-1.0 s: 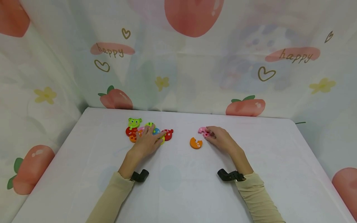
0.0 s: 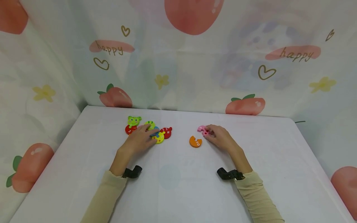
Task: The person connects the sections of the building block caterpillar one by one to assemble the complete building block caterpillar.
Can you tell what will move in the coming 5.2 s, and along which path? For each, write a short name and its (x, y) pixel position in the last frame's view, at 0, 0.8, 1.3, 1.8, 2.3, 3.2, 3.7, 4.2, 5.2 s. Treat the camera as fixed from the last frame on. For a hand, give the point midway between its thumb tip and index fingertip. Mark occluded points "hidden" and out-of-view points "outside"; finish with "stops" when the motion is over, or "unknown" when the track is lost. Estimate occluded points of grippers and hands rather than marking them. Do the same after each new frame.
pink caterpillar block: (203, 130) (203, 130) (203, 130) (203, 130) (203, 130) (203, 130) (200, 128) (171, 126) (172, 127)
right hand: (210, 132) (211, 132) (211, 132) (210, 132) (210, 132) (210, 132) (207, 130) (179, 127) (177, 128)

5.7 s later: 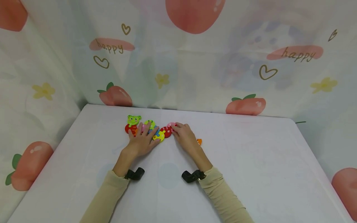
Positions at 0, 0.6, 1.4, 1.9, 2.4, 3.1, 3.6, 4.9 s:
multicolored block caterpillar with green head: (148, 129) (148, 129) (148, 129) (148, 129) (148, 129) (148, 129) (148, 129) (170, 131)
pink caterpillar block: (172, 127) (173, 128) (173, 128) (173, 128) (173, 128) (173, 128) (173, 128) (195, 129)
orange caterpillar tail block: (199, 142) (199, 142) (199, 142) (195, 141) (194, 140) (177, 134) (177, 135) (200, 137)
right hand: (178, 129) (183, 129) (199, 140) (200, 142) (198, 142) (183, 136) (183, 136) (205, 140)

